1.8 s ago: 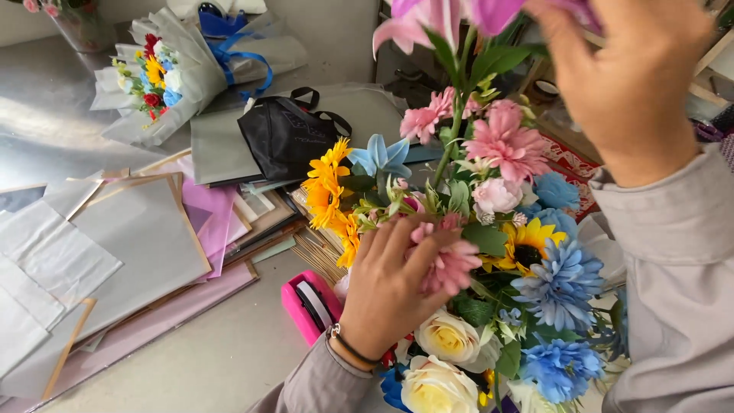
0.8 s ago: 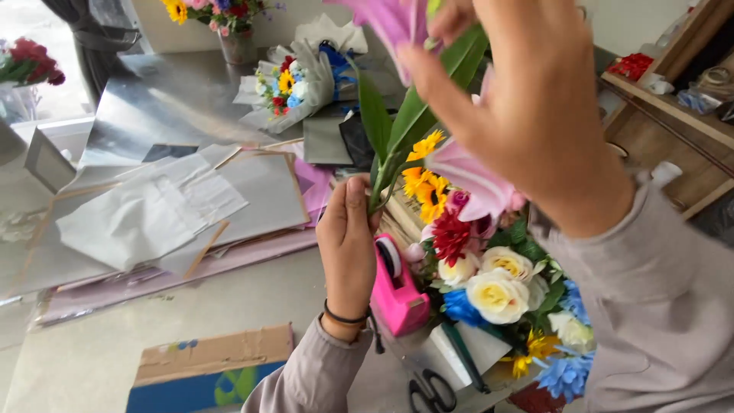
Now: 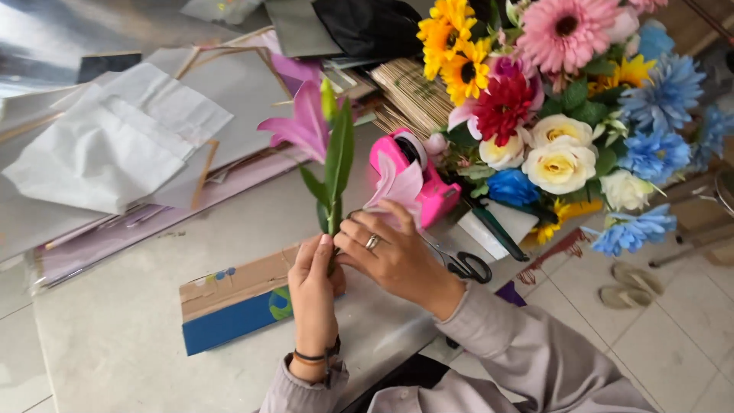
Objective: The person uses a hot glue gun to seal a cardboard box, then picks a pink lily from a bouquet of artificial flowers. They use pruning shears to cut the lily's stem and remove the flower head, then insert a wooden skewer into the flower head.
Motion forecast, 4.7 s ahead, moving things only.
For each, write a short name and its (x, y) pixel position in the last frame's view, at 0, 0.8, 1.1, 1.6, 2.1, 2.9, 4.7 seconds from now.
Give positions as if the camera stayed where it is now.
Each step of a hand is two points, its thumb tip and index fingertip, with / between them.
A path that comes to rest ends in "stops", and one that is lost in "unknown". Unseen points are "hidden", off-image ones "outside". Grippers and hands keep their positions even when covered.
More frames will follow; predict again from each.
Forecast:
green lily stem with leaves and bud: (334, 201) (362, 238) (359, 253) (371, 286) (363, 287) (360, 228) (249, 345)
light pink lily flower head: (396, 189) (422, 213) (408, 226) (438, 332) (437, 330) (433, 254) hidden
magenta lily flower head: (300, 124) (355, 165) (357, 189) (385, 218) (372, 220) (360, 172) (281, 279)
left hand: (326, 239)/(335, 249) (367, 269)/(361, 291) (369, 273)/(349, 299) (376, 315)/(346, 346) (372, 317)/(354, 347) (347, 304)/(358, 309) (349, 371)/(353, 384)
right hand: (334, 252)/(334, 234) (391, 250)/(390, 225) (376, 262)/(375, 255) (399, 316)/(399, 307) (392, 314)/(388, 309) (351, 272)/(362, 266) (396, 320)/(402, 322)

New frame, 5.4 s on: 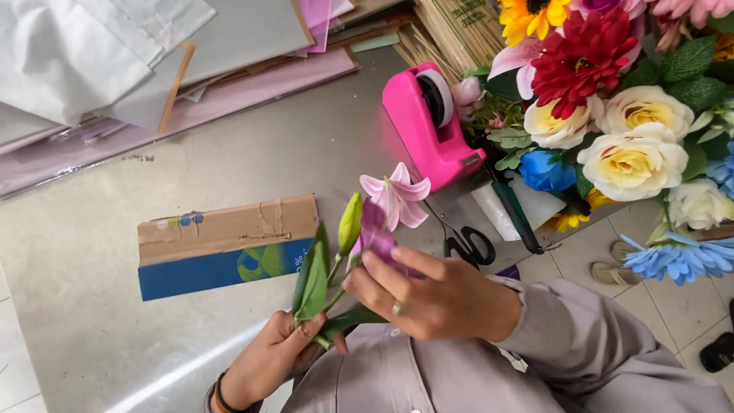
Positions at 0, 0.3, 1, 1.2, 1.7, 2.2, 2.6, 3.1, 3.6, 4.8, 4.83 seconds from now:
green lily stem with leaves and bud: (315, 287) (297, 306) (272, 236) (302, 232) (286, 253) (283, 256) (280, 284) (286, 285) (324, 277) (286, 339) (289, 341)
magenta lily flower head: (376, 239) (430, 227) (483, 212) (478, 215) (456, 259) (436, 270) (437, 274) (430, 263) (401, 237) (402, 292) (403, 292)
left hand: (323, 313)/(347, 352) (293, 334)/(282, 368) (298, 263)/(295, 288) (325, 263)/(327, 263) (356, 269)/(335, 280) (354, 272)/(332, 283) (367, 287)/(335, 301) (370, 281)/(340, 303) (369, 277)/(371, 266) (373, 316)/(363, 301) (375, 319)/(365, 301)
right hand: (366, 293)/(350, 282) (411, 251)/(405, 255) (493, 205)/(516, 201) (459, 233)/(523, 212) (434, 284)/(463, 276) (416, 285)/(434, 285) (432, 300)/(453, 299) (422, 288)/(437, 287) (401, 262)/(415, 264) (404, 308)/(411, 291) (407, 310)/(413, 294)

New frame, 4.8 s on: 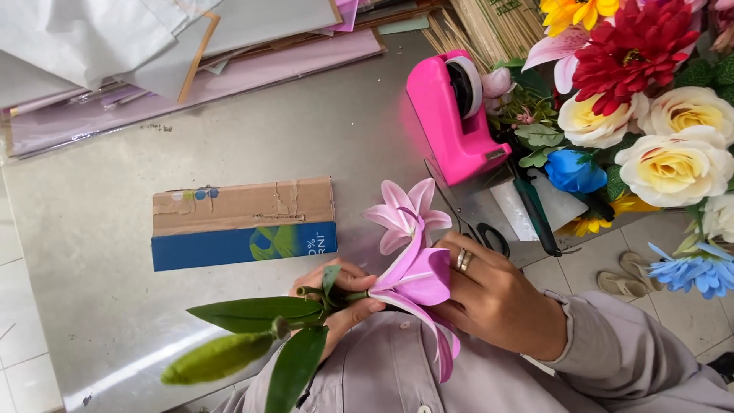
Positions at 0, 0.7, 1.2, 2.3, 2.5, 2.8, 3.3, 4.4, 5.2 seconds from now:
green lily stem with leaves and bud: (296, 318) (333, 333) (330, 303) (341, 302) (329, 246) (374, 177) (337, 232) (367, 195) (359, 198)
magenta lily flower head: (415, 279) (436, 296) (415, 243) (418, 256) (415, 229) (441, 189) (327, 185) (303, 307) (362, 270)
green-handled cutting shears: (530, 202) (530, 202) (530, 202) (530, 202) (530, 202) (530, 202) (530, 202) (419, 254) (447, 266)
left hand: (384, 304)/(375, 285) (409, 319)/(397, 294) (373, 277)/(371, 269) (370, 285)/(371, 271) (366, 262)/(370, 259) (359, 257)/(322, 210) (341, 244)/(351, 236) (355, 246)/(349, 228) (351, 255)/(339, 216)
right hand: (418, 297)/(425, 282) (431, 315)/(434, 301) (397, 296)/(413, 226) (407, 283)/(405, 263) (391, 260)/(394, 234) (420, 219)/(433, 202) (513, 235)/(562, 173) (466, 300)/(478, 226) (464, 282)/(444, 233)

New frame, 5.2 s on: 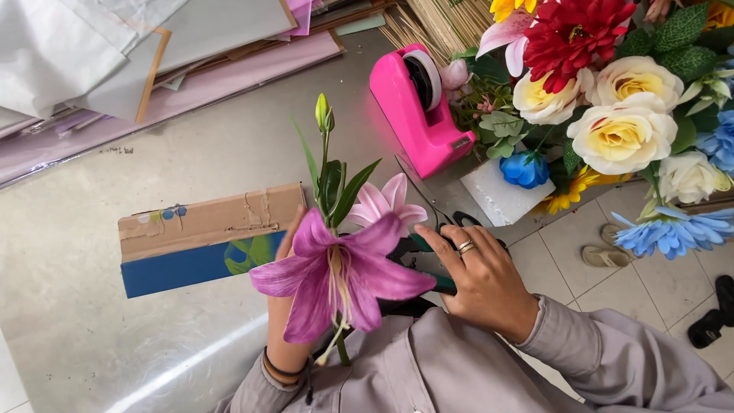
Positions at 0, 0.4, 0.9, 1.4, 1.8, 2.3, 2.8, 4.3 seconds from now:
green lily stem with leaves and bud: (330, 201) (332, 189) (350, 157) (350, 157) (350, 157) (350, 157) (350, 157) (389, 102)
magenta lily flower head: (338, 272) (303, 262) (150, 238) (86, 277) (163, 237) (224, 196) (226, 187) (226, 187)
green-handled cutting shears: (422, 258) (400, 254) (392, 223) (331, 305) (335, 290) (337, 275) stops
left hand: (330, 259)/(314, 222) (292, 245)/(280, 211) (222, 230)/(229, 216) (164, 262)/(173, 248) (215, 262)/(223, 252) (230, 235)/(212, 225) outside/(398, 388) (339, 280)/(354, 267)
right hand: (443, 272)/(416, 226) (414, 277)/(413, 227) (422, 289)/(414, 210) (386, 334)/(333, 278) (380, 314)/(328, 267) (550, 325)/(512, 346) (507, 402)/(492, 395) (380, 125)/(379, 116)

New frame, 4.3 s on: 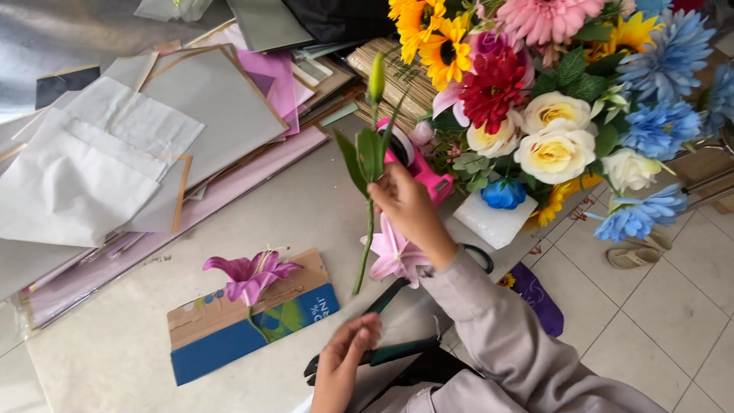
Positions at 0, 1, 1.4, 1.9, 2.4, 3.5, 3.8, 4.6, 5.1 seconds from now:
green lily stem with leaves and bud: (372, 170) outside outside outside outside hidden hidden hidden hidden
light pink lily flower head: (397, 252) hidden hidden hidden (543, 193) (586, 56) stops
magenta lily flower head: (252, 275) (252, 275) (252, 275) (252, 275) (252, 275) (252, 275) (255, 273) (316, 328) (339, 327)
right hand: (368, 188)/(367, 182) outside outside (619, 1)/outside (608, 221)/(582, 200) (617, 278)/(593, 257) (417, 308)/(389, 308) (317, 353)/(333, 330) (342, 345)/(340, 338)

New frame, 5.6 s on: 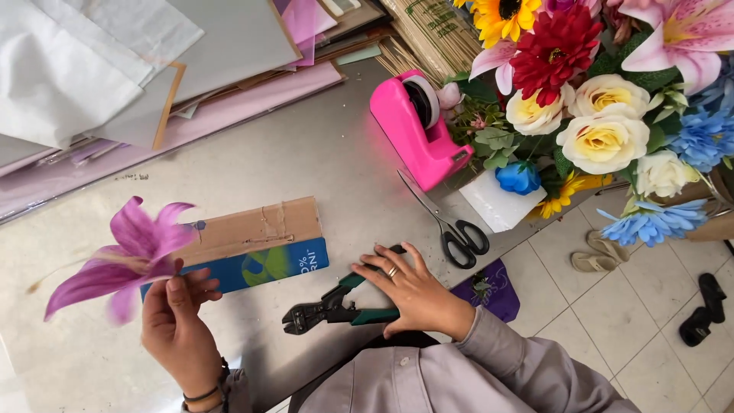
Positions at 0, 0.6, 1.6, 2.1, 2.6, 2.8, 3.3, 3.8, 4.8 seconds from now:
magenta lily flower head: (128, 259) (154, 263) (176, 287) (189, 272) (190, 272) (194, 276) (192, 280) (191, 254) (239, 163)
green-handled cutting shears: (338, 307) (406, 220) (374, 192) stops
thin wooden skewer: hidden hidden hidden hidden hidden hidden (406, 57) (416, 52) (313, 229)
left hand: (173, 281)/(185, 270) (220, 276)/(212, 254) (229, 275)/(255, 288) (238, 266)/(259, 277) (245, 278)/(249, 269) (249, 288)/(241, 267) (248, 289)/(239, 272) (231, 286)/(224, 279) (335, 261)/(306, 222)
right hand: (383, 343)/(355, 264) (411, 275)/(436, 217) (411, 82)/(423, 82) (413, 78)/(415, 87) (420, 83)/(427, 86) (411, 74)/(412, 77) (401, 74)/(405, 78) (420, 53)/(428, 64) (361, 235)/(375, 189)

